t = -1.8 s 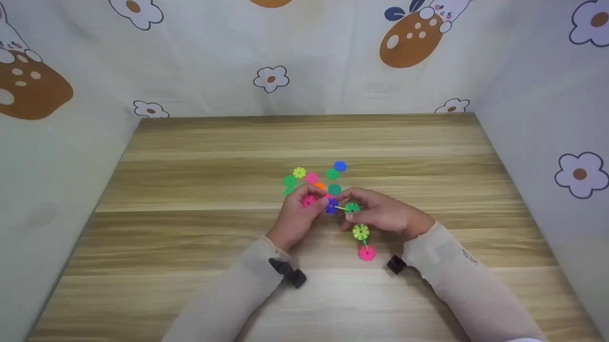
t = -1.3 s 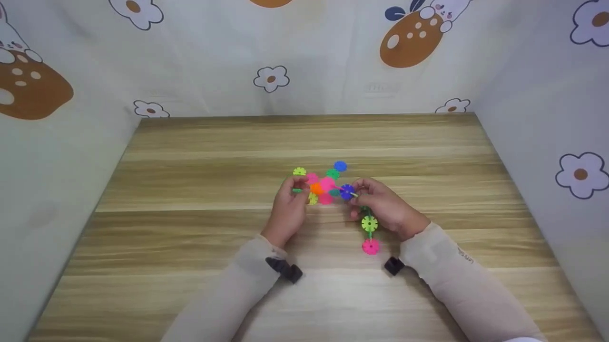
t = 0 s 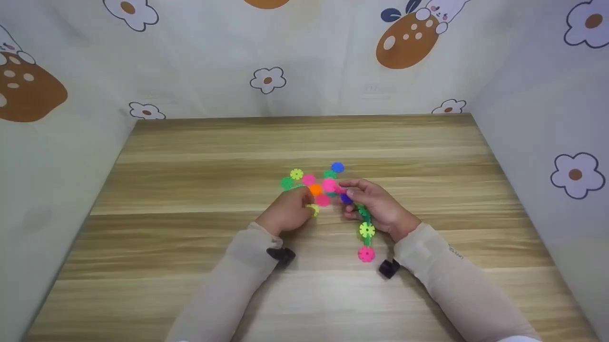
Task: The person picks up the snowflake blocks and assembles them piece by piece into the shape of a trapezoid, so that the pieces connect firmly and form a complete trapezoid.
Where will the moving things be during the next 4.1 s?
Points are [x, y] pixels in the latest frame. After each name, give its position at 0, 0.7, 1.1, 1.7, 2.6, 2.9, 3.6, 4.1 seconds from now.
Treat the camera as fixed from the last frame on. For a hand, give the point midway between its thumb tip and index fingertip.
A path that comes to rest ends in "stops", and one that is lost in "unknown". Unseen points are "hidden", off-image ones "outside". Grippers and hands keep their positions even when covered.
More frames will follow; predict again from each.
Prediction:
multicolored snowflake block chain: [346, 199] [349, 203] [351, 204] [350, 207] [350, 209] [351, 210] [351, 208] [355, 201]
yellow snowflake block: [313, 209] [314, 214] [315, 214] [321, 192] [325, 191] [326, 192] [327, 191] [331, 182]
left hand: [310, 210] [310, 218] [309, 216] [317, 194] [318, 194] [319, 195] [320, 193] [318, 204]

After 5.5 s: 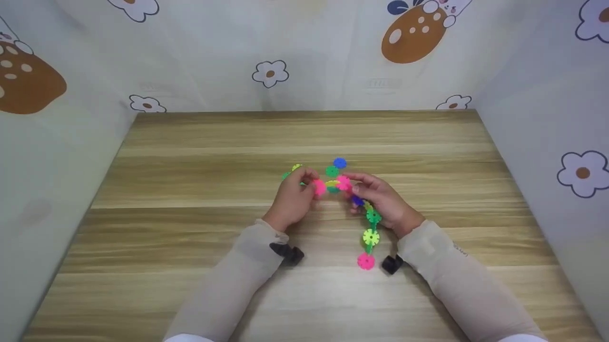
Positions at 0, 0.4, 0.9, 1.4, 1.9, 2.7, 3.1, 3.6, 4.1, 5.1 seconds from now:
multicolored snowflake block chain: [358, 200] [357, 201] [356, 204] [357, 205] [357, 205] [358, 206] [356, 204] [368, 190] [367, 192] [364, 195]
yellow snowflake block: [332, 182] [333, 184] [331, 185] [333, 184] [333, 187] [332, 188] [332, 183] [347, 170] [345, 172] [341, 176]
pink snowflake block: [319, 187] [320, 186] [319, 187] [321, 187] [321, 188] [322, 189] [322, 186] [336, 171] [334, 174] [330, 178]
dark green snowflake block: [333, 188] [333, 188] [333, 188] [333, 188] [333, 188] [333, 188] [333, 188] [333, 188] [329, 206] [319, 193]
left hand: [313, 185] [315, 184] [314, 186] [315, 186] [316, 187] [316, 188] [316, 184] [323, 195] [326, 206] [312, 195]
right hand: [343, 184] [342, 184] [341, 187] [340, 188] [341, 189] [341, 190] [341, 187] [356, 172] [354, 173] [351, 178]

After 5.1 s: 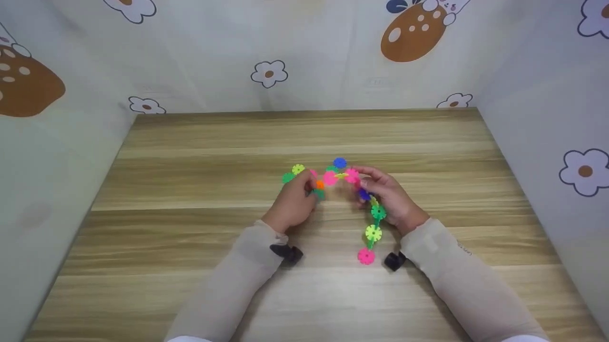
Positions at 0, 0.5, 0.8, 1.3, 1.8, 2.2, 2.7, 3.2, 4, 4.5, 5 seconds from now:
multicolored snowflake block chain: [364, 195] [364, 195] [363, 196] [362, 198] [362, 201] [362, 200] [361, 200] [364, 211] [370, 207] stops
yellow snowflake block: [341, 176] [339, 177] [340, 177] [339, 177] [339, 179] [339, 179] [339, 178] [346, 187] [353, 182] stops
pink snowflake block: [330, 179] [329, 179] [328, 180] [328, 178] [327, 179] [328, 181] [328, 179] [336, 186] [343, 181] stops
dark green snowflake block: [319, 194] [317, 182] [317, 182] [317, 180] [317, 180] [319, 182] [319, 179] [325, 184] [332, 180] stops
orange snowflake block: [319, 184] [319, 184] [319, 184] [319, 184] [319, 184] [319, 184] [319, 184] [319, 190] [319, 198] [318, 215] [318, 191]
left hand: [312, 196] [312, 184] [314, 184] [316, 184] [314, 184] [316, 187] [315, 182] [321, 185] [316, 197] [312, 217] [313, 191]
right hand: [351, 178] [350, 178] [349, 178] [348, 180] [346, 183] stops

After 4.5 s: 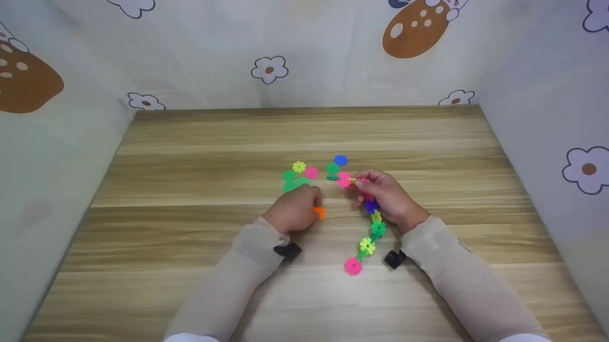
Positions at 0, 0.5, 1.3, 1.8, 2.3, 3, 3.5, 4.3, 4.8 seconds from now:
orange snowflake block: [319, 212] [318, 188] [320, 182] [321, 182] [329, 173] stops
light green snowflake block: [303, 182] [303, 182] [303, 182] [303, 182] [303, 182] [309, 190] [315, 204] [326, 185] [327, 183]
left hand: [312, 215] [314, 188] [315, 181] [317, 181] [299, 172] [303, 191] [309, 206] [320, 193] [320, 191]

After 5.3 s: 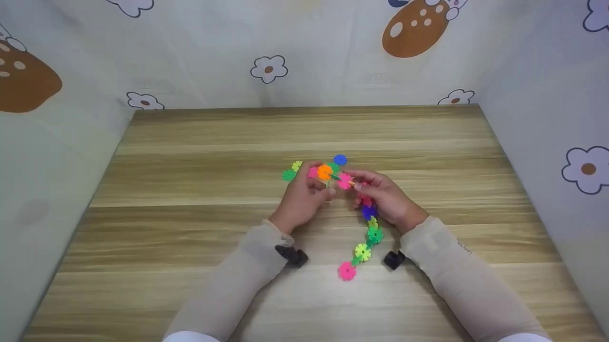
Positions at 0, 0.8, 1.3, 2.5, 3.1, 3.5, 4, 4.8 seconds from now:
pink snowflake block: [344, 181] [345, 181] [343, 182] [342, 186] [343, 187] [343, 187] [354, 184] [357, 179]
dark green snowflake block: [335, 177] [335, 179] [334, 178] [332, 180] [333, 181] [333, 181] [347, 176] [351, 172]
orange snowflake block: [324, 172] [325, 175] [323, 174] [323, 174] [324, 175] [324, 175] [339, 169] [344, 164]
light green snowflake block: [327, 183] [328, 185] [326, 184] [325, 184] [331, 182] [335, 181] [340, 179] [345, 175]
left hand: [326, 179] [329, 180] [329, 178] [329, 179] [328, 178] [330, 178] [316, 171] [290, 196]

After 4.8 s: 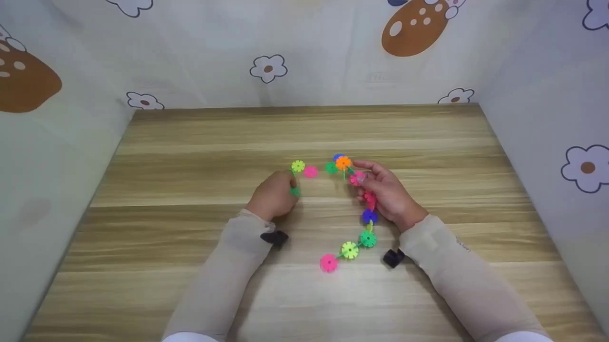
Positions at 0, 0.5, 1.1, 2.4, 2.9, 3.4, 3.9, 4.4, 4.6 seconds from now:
green snowflake block: [295, 192] [311, 198] [338, 187] [341, 184] [341, 184] [343, 185] stops
left hand: [290, 195] [306, 203] [330, 180] [336, 172] [337, 170] [338, 172] stops

